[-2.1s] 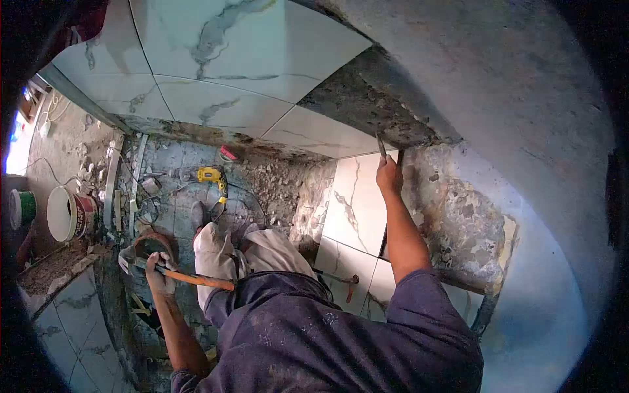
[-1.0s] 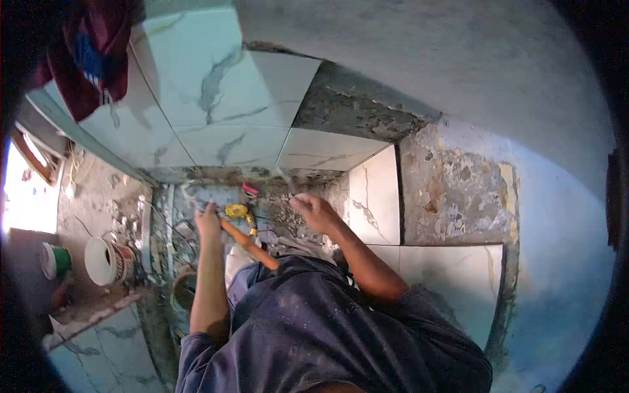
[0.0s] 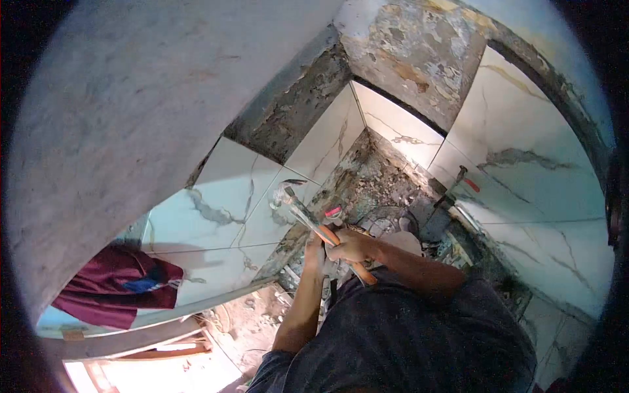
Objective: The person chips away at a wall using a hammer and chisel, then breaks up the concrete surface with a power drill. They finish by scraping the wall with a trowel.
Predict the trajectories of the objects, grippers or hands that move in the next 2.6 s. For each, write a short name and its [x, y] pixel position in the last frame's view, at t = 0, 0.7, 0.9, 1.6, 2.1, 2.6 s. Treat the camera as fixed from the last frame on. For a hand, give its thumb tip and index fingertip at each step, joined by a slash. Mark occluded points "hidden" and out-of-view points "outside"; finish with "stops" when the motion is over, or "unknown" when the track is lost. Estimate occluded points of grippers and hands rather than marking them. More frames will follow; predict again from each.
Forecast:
claw hammer with orange wooden handle: [320, 230] [395, 188] [389, 193] [367, 185] [365, 152] [379, 177]
steel chisel: [331, 244] [330, 243] [342, 236] [331, 183] [331, 145] [335, 139]
left hand: [317, 229]/[329, 226] [330, 232]/[332, 236] [340, 225]/[340, 229] [334, 173]/[335, 178] [323, 133]/[330, 139] [325, 127]/[333, 132]
right hand: [331, 257]/[334, 255] [389, 207]/[394, 208] [388, 215]/[394, 213] [351, 214]/[362, 211] [347, 163]/[354, 164] [364, 183]/[370, 182]

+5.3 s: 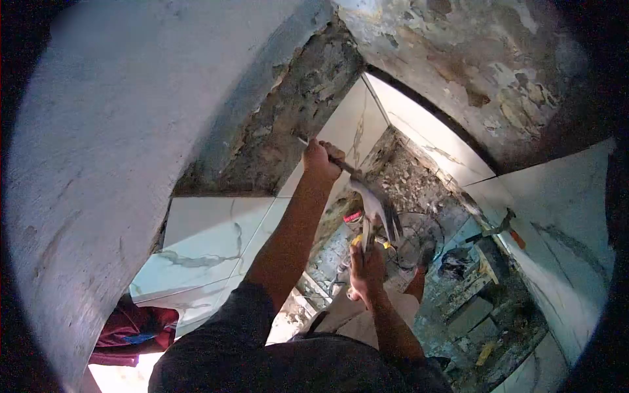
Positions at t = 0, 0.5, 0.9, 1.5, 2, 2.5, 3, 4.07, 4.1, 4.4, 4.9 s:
claw hammer with orange wooden handle: [369, 233] [403, 252] [409, 258] [406, 255] [401, 253] [387, 246] [376, 231] [419, 239] [418, 240] [412, 243] [416, 233]
steel chisel: [327, 156] [335, 163] [334, 165] [335, 164] [328, 160] [328, 154] [325, 151] [334, 212] [334, 213] [339, 197] [338, 166]
left hand: [314, 134]/[323, 145] [323, 144]/[329, 153] [318, 145]/[328, 153] [319, 145]/[328, 154] [307, 140]/[316, 149] [310, 138]/[318, 147] [311, 138]/[322, 146] [346, 229]/[340, 207] [350, 236]/[347, 210] [344, 211]/[344, 199] [356, 165]/[340, 166]
right hand: [349, 253]/[357, 249] [378, 255]/[379, 259] [384, 256]/[382, 264] [378, 257]/[381, 262] [364, 254]/[371, 258] [362, 259]/[370, 251] [358, 253]/[367, 242] [363, 248]/[371, 240] [364, 249]/[371, 242] [379, 248]/[383, 247] [392, 239]/[396, 241]

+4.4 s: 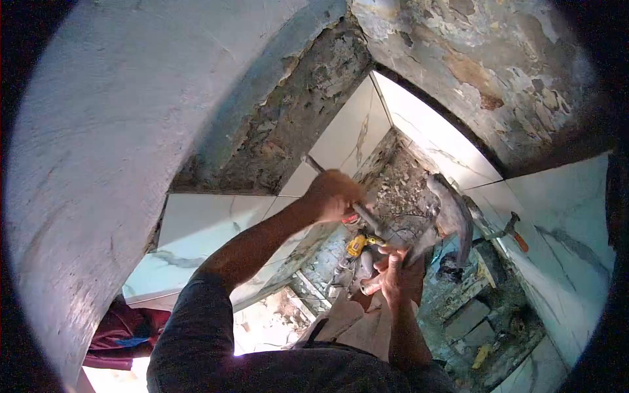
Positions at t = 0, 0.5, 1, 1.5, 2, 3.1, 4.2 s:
claw hammer with orange wooden handle: [421, 246] [425, 236] [379, 244] [424, 264] [405, 252] [391, 237] [441, 261]
steel chisel: [346, 197] [344, 166] [329, 157] [346, 166] [350, 164] [339, 158] [350, 168]
left hand: [351, 212]/[351, 200] [364, 165]/[346, 166] [351, 159]/[336, 162] [352, 174]/[345, 166] [361, 170]/[349, 164] [355, 159]/[340, 159] [360, 178]/[352, 171]
right hand: [387, 251]/[390, 250] [401, 242]/[405, 243] [359, 257]/[369, 242] [392, 262]/[399, 267] [381, 253]/[379, 260] [378, 245]/[378, 253] [411, 252]/[415, 257]

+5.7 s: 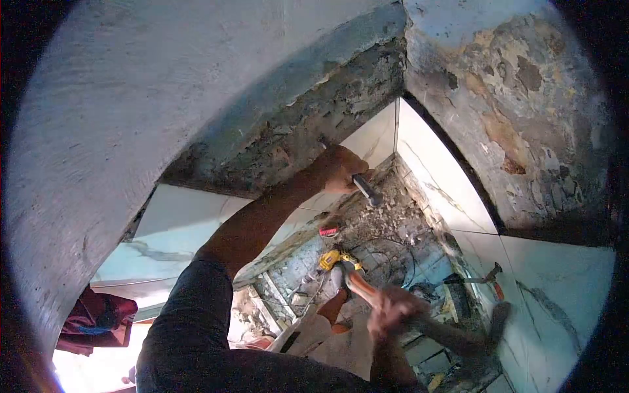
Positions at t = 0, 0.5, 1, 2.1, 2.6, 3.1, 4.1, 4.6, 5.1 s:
claw hammer with orange wooden handle: [429, 326] [383, 259] [447, 306] [474, 248] [390, 219] [379, 230] [364, 205] [421, 322] [412, 295]
steel chisel: [350, 173] [351, 172] [350, 180] [322, 107] [312, 109] hidden hidden [352, 198] [326, 188]
left hand: [362, 179]/[352, 174] [368, 178]/[353, 175] [359, 191]/[352, 182] [352, 121]/[327, 88] [330, 118]/[327, 113] [329, 131]/[335, 109] [322, 133]/[319, 95] [362, 212]/[370, 211] [344, 208]/[342, 202]
right hand: [351, 290]/[354, 280] [359, 271]/[365, 262] [418, 297]/[425, 299] [409, 283]/[436, 247] [381, 258]/[401, 236] [372, 264]/[384, 256] [368, 237]/[380, 232] [394, 339]/[408, 326] [385, 309]/[401, 291]

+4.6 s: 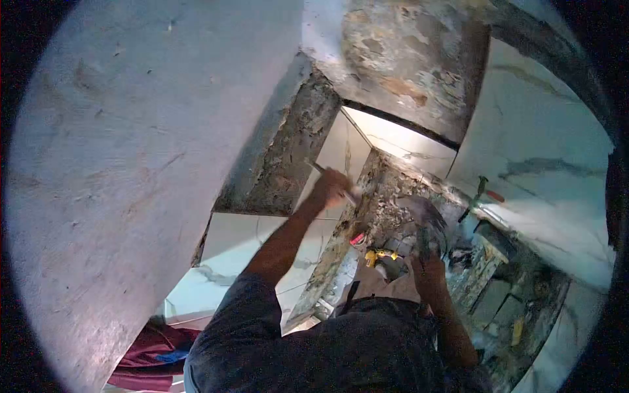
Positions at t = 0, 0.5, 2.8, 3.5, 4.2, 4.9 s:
claw hammer with orange wooden handle: [424, 241] [408, 226] [433, 262] [428, 234] [383, 276] [398, 256]
steel chisel: [334, 183] [315, 184] [338, 171] hidden hidden hidden
left hand: [345, 189]/[350, 186] [333, 192]/[330, 189] [354, 185]/[359, 180] [371, 265]/[355, 232] [398, 286]/[389, 256] [409, 257]/[391, 229]
right hand: [409, 262]/[417, 250] [392, 245]/[398, 227] [431, 262]/[433, 266] [419, 265]/[427, 259] [379, 226]/[373, 253] [404, 280]/[399, 259]

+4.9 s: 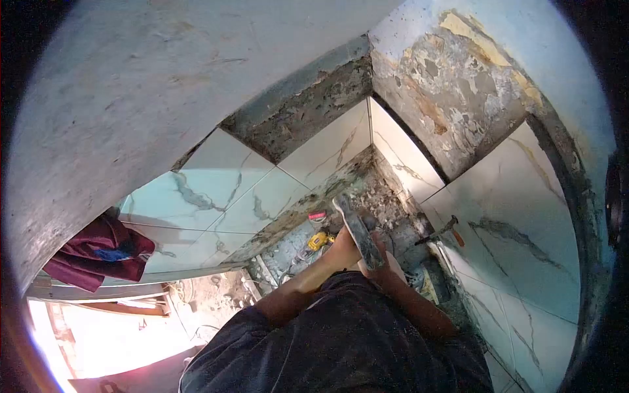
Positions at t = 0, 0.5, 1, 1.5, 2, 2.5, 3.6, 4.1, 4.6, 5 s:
claw hammer with orange wooden handle: [362, 241] [418, 227] [399, 214] [345, 191] [355, 209] [396, 210] [349, 234] [353, 236] [376, 226] [371, 226]
steel chisel: hidden [332, 201] [319, 147] [316, 138] [312, 143] [325, 159] [316, 152] [317, 154] [322, 164] [320, 159]
left hand: [373, 245]/[368, 214] [350, 215]/[352, 206] [341, 158]/[330, 155] [338, 139]/[329, 142] [331, 147]/[321, 150] [342, 170]/[335, 172] [337, 161]/[326, 163] [340, 158]/[329, 162] [334, 184]/[335, 176] [327, 178]/[329, 170]
right hand: [359, 263]/[361, 244] [400, 232]/[398, 232] [384, 217]/[385, 215] [338, 203]/[342, 202] [340, 213]/[348, 210] [377, 209]/[378, 217] [330, 239]/[339, 230] [328, 231]/[331, 229] [357, 222]/[359, 230] [351, 222]/[354, 229]

